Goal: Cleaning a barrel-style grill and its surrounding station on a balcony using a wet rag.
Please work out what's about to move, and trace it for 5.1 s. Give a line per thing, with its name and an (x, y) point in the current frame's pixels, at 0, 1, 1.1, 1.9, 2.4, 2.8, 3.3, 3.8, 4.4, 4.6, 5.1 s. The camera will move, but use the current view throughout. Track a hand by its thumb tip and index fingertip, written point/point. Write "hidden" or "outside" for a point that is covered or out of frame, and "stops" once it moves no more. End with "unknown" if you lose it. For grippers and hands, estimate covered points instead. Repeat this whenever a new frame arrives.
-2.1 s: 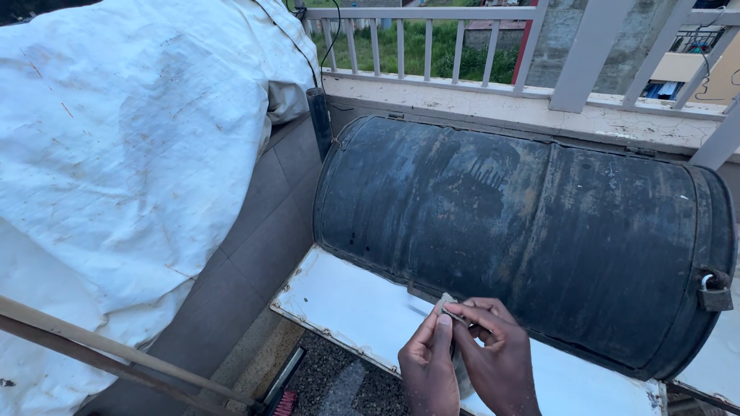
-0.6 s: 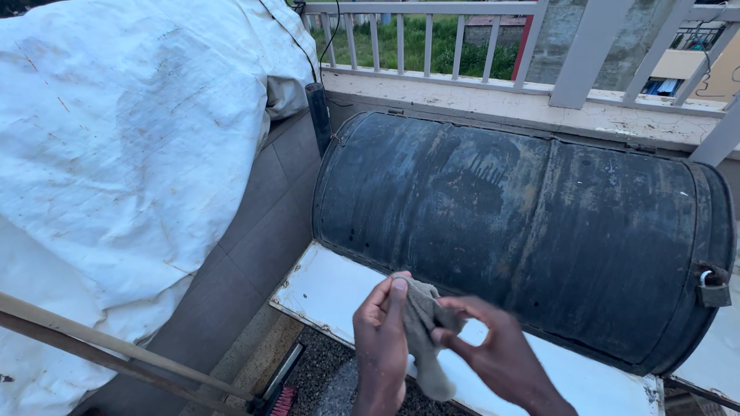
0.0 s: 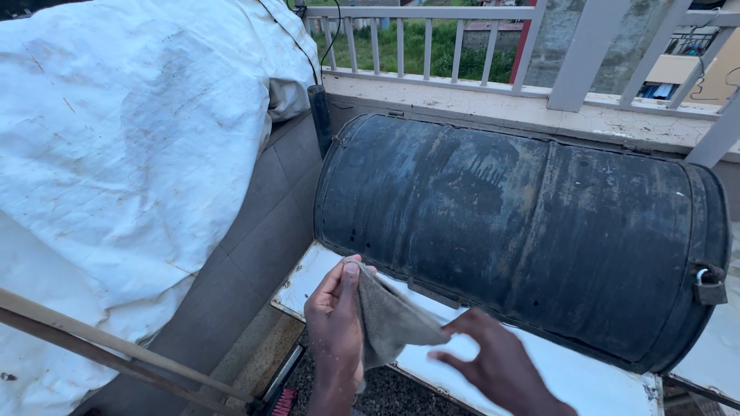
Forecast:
grey cleaning rag: (387, 318) (430, 311) (439, 316) (478, 343) (443, 326) (403, 312) (378, 309) (412, 296) (449, 313) (446, 298) (448, 297)
left hand: (350, 266)/(361, 257) (349, 280)/(357, 278) (358, 279)/(363, 283) (483, 313)/(481, 295) (439, 270)/(446, 265) (354, 240)/(365, 241) (290, 233)/(297, 233) (288, 234)/(302, 242) (333, 256)/(349, 250) (318, 254)/(335, 249) (329, 254)/(340, 243)
right hand: (431, 355)/(440, 335) (508, 281)/(503, 261) (509, 273)/(503, 258) (468, 299)/(472, 275) (436, 345)/(438, 315) (454, 352)/(446, 346) (470, 344)/(461, 345) (542, 286)/(518, 283) (555, 273)/(537, 272) (559, 269)/(541, 279) (579, 261)/(553, 261)

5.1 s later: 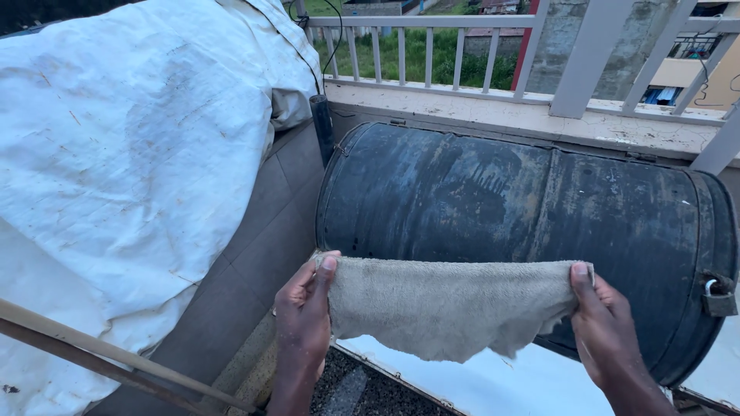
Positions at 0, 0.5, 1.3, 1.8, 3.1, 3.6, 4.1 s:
grey cleaning rag: (449, 305) (429, 350) (486, 334) (469, 347) (443, 366) (391, 322) (405, 342)
left hand: (328, 263)/(339, 252) (442, 301)/(455, 287) (429, 320)/(430, 320) (414, 310)/(411, 301) (454, 298)/(465, 294) (331, 248)/(337, 240) (301, 265)/(313, 285)
right hand: (580, 268)/(554, 267) (439, 322)/(430, 299) (535, 271)/(527, 297) (556, 281)/(538, 277) (446, 359)/(451, 323) (481, 376)/(492, 389) (531, 325)/(508, 327)

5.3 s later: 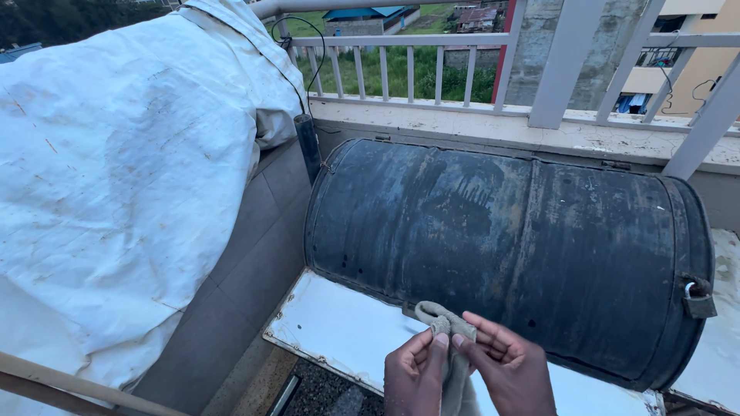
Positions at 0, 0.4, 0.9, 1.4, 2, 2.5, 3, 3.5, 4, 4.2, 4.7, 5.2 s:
grey cleaning rag: (451, 347) (451, 345) (447, 346) (456, 360) (454, 358) (452, 355) (423, 339) (441, 332) (458, 337) (433, 327) (440, 331) (451, 361)
left hand: (446, 334)/(454, 326) (445, 336)/(461, 335) (445, 336)/(458, 330) (437, 333)/(444, 330) (413, 317)/(418, 324) (427, 327)/(420, 321) (389, 312)/(395, 306) (398, 302)/(406, 303) (411, 328)/(411, 313) (383, 317)/(397, 303) (417, 315)/(427, 298) (438, 328)/(450, 322)
right hand: (459, 340)/(464, 313) (459, 340)/(462, 309) (459, 341)/(471, 298) (469, 340)/(470, 297) (465, 322)/(453, 319) (476, 310)/(476, 310) (476, 352)/(472, 351) (488, 308)/(474, 302) (506, 298)/(494, 272) (506, 356)/(486, 336) (472, 350)/(461, 320) (462, 364)/(471, 370)

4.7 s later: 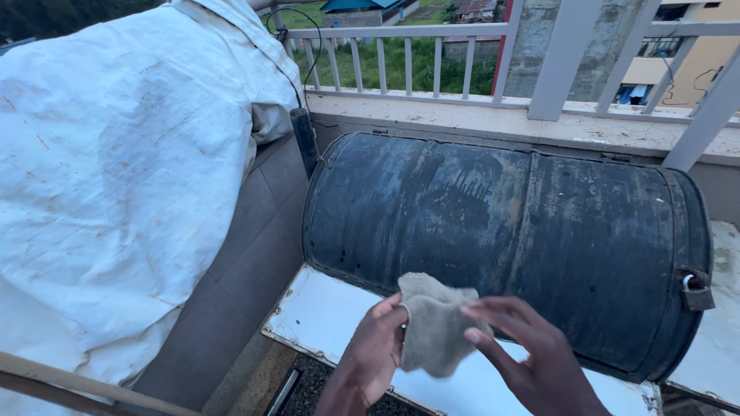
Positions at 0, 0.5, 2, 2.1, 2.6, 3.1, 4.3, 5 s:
grey cleaning rag: (437, 324) (447, 353) (481, 363) (469, 362) (448, 337) (437, 345) (538, 384) (540, 412)
left hand: (414, 307)/(425, 291) (435, 321)/(447, 314) (482, 333)/(492, 331) (463, 321)/(475, 338) (418, 311)/(414, 335) (385, 295)/(388, 329) (463, 344)/(473, 350) (483, 369)/(486, 386)
right hand: (469, 342)/(458, 313) (459, 355)/(467, 361) (475, 330)/(503, 314) (460, 342)/(495, 326) (463, 366)/(473, 342) (485, 339)/(487, 348) (575, 346)/(552, 326) (594, 413)/outside

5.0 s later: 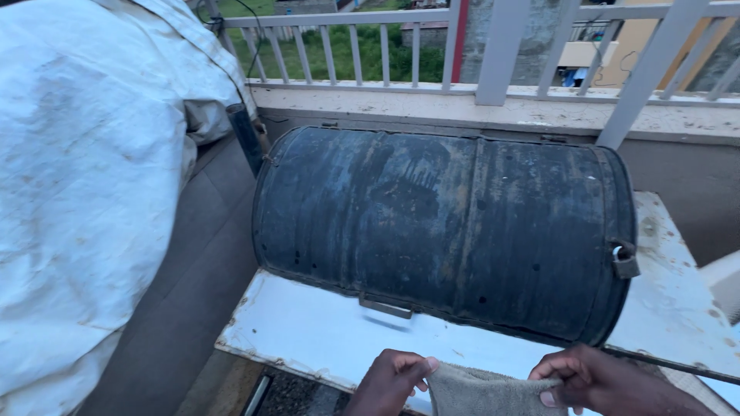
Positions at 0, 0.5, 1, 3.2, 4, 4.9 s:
grey cleaning rag: (488, 393) (527, 339) (536, 386) (548, 402) (550, 395) (535, 400)
left hand: (434, 357)/(439, 372) (471, 324)/(476, 327) (489, 342)/(487, 353) (403, 395)/(412, 378) (414, 406)/(416, 385) outside/(414, 382)
right hand: (535, 388)/(527, 400) (583, 364)/(565, 350) (583, 375)/(570, 373) (523, 395)/(528, 369) (523, 375)/(531, 350) (529, 386)/(524, 370)

